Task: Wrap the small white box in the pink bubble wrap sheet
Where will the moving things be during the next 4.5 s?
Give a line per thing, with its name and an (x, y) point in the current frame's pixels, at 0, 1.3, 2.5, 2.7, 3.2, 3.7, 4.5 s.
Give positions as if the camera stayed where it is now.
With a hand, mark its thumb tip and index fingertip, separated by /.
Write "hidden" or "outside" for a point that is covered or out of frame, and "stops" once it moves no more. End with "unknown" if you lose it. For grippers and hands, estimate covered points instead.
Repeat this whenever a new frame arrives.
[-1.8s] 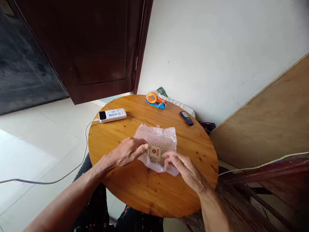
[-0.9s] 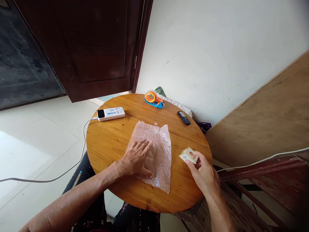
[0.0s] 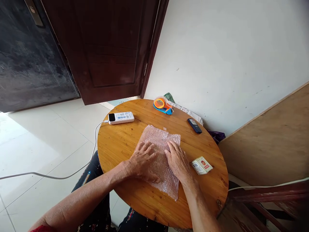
small white box with red logo: (202, 166) (199, 162) (160, 150) stops
pink bubble wrap sheet: (159, 160) (159, 160) (159, 160) (159, 160) (159, 160) (160, 147) (161, 145)
left hand: (160, 180)/(159, 152) (168, 193)/(168, 169) (148, 161)/(151, 149) (148, 162)/(150, 149) (145, 170)/(151, 160) (149, 158)/(151, 160) (156, 145)/(156, 144)
right hand: (167, 149)/(165, 141) (190, 158)/(199, 148) (160, 156)/(158, 143) (160, 156)/(158, 143) (158, 156)/(158, 143) (167, 150)/(164, 139) (167, 149)/(168, 152)

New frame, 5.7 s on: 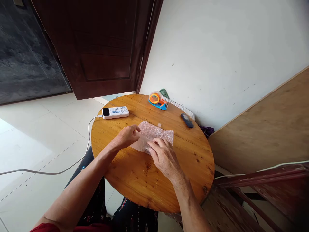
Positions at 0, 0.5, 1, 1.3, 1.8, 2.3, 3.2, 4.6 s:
pink bubble wrap sheet: (152, 137) (153, 136) (160, 135) (161, 143) (160, 142) (160, 141) (155, 138) (155, 140)
left hand: (137, 136)/(140, 132) (135, 140)/(134, 135) (150, 146)/(152, 146) (149, 148)/(150, 151) (154, 148)/(153, 146) (155, 149)/(154, 149) (155, 149)/(155, 140) (152, 153)/(158, 148)
right hand: (152, 148)/(146, 145) (148, 147)/(147, 146) (152, 147)/(150, 131) (171, 153)/(175, 144) (170, 148)/(180, 144) (164, 147)/(169, 137) (158, 154)/(154, 137) (156, 131)/(159, 132)

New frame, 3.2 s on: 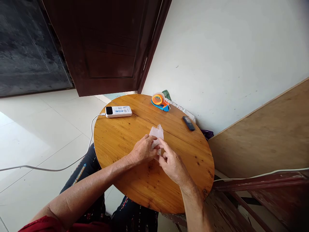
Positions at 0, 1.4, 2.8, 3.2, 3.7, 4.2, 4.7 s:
small white box with red logo: hidden hidden hidden (156, 148) (156, 148) (156, 156) (156, 152)
pink bubble wrap sheet: (157, 139) (156, 140) (158, 149) (157, 147) (156, 147) (155, 154) (156, 151)
left hand: (156, 149)/(157, 141) (153, 153)/(159, 149) (154, 152)/(152, 149) (157, 157)/(158, 143) (161, 156)/(160, 141) (159, 155)/(156, 139) (155, 145)/(152, 138)
right hand: (160, 155)/(156, 138) (158, 132)/(160, 133) (159, 150)/(159, 149) (159, 142)/(157, 139) (162, 141)/(161, 136) (159, 144)/(157, 145) (159, 139)/(157, 143)

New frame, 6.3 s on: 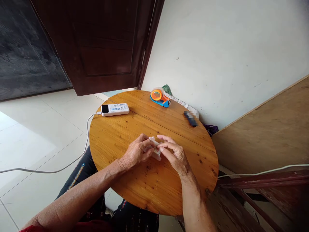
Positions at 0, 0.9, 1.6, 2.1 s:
right hand: (161, 147)/(157, 149) (163, 147)/(161, 136) (160, 143)/(158, 143) (162, 131)/(161, 134)

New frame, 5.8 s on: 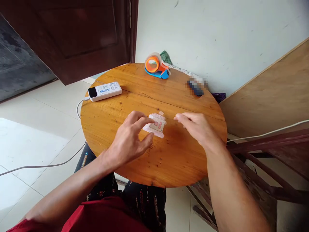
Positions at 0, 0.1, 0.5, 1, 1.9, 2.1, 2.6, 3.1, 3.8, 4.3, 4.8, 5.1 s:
pink bubble wrap sheet: (156, 125) (156, 125) (158, 125) (159, 115) (159, 116) (158, 114) (158, 114) (158, 111) (157, 114) (156, 114) (153, 112) (156, 113)
left hand: (132, 156)/(137, 146) (151, 129)/(155, 117) (155, 130)/(158, 115) (156, 135)/(160, 121) (144, 113)/(149, 104) (141, 108)/(143, 100) (149, 107)/(151, 108) (144, 100)/(146, 100) (134, 101)/(133, 102) (142, 107)/(143, 107) (132, 103)/(133, 94) (149, 122)/(157, 111)

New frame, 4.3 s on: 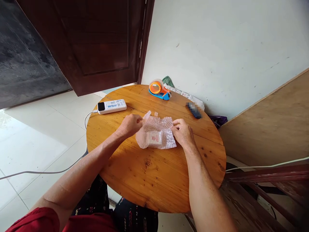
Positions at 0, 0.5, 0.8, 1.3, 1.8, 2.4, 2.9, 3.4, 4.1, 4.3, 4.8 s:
small white box with red logo: (154, 138) (154, 138) (154, 138) (154, 138) (154, 138) (154, 138) (154, 138) (154, 138) (182, 137) (191, 147) (191, 148)
pink bubble wrap sheet: (155, 131) (153, 130) (156, 130) (148, 134) (148, 134) (153, 141) (145, 136) (150, 140) stops
left hand: (143, 124)/(144, 124) (134, 119)/(136, 111) (148, 138)/(157, 129) (143, 161)/(142, 163) (139, 136)/(142, 131) (145, 158)/(149, 129) (142, 164)/(149, 133) (146, 167)/(147, 134) (155, 164)/(158, 136) stops
right hand: (172, 127)/(171, 124) (172, 133)/(171, 122) (171, 131)/(172, 122) (168, 134)/(161, 127) (167, 142)/(158, 128) (166, 151)/(163, 135) (146, 129)/(142, 127) (157, 146)/(161, 131) (179, 143)/(184, 134) (191, 151)/(197, 141) (160, 136)/(158, 129)

